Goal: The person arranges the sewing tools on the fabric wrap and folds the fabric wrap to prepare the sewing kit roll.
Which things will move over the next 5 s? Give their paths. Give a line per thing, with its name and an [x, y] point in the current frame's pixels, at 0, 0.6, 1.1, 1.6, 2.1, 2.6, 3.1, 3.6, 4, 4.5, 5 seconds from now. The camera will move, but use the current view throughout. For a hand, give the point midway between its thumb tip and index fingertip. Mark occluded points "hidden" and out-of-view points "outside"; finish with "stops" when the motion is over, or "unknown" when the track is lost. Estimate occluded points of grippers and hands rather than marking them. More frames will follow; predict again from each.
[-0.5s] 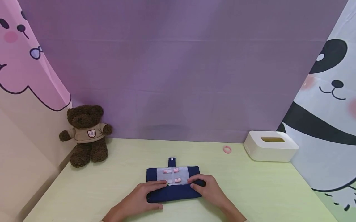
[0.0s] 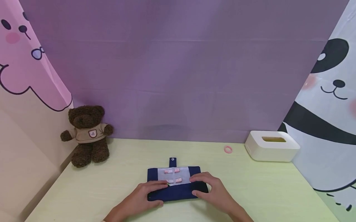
navy blue fabric sewing wrap: [175, 184] [175, 184] [175, 184] [175, 183] [173, 184] [172, 182] [172, 181] [171, 180] [172, 182] [183, 184] [184, 185]
left hand: [175, 190] [174, 190] [174, 189] [172, 185] [168, 178] [164, 173] [162, 171] [164, 173] [167, 178] [177, 179] [177, 179]
right hand: [197, 183] [199, 187] [198, 189] [197, 185] [197, 180] [195, 173] [193, 170] [195, 168] [194, 173] [206, 180] [206, 175]

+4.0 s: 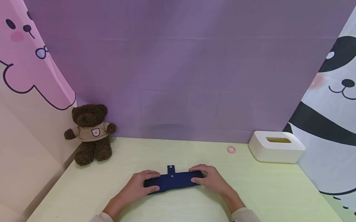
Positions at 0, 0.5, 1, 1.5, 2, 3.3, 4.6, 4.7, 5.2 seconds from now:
navy blue fabric sewing wrap: [174, 181] [185, 184] [186, 184] [186, 184] [186, 184] [186, 185] [186, 187] stops
left hand: [168, 178] [178, 179] [179, 179] stops
right hand: [196, 173] [208, 180] [208, 175] [195, 162] [193, 166] [192, 170] [190, 177] stops

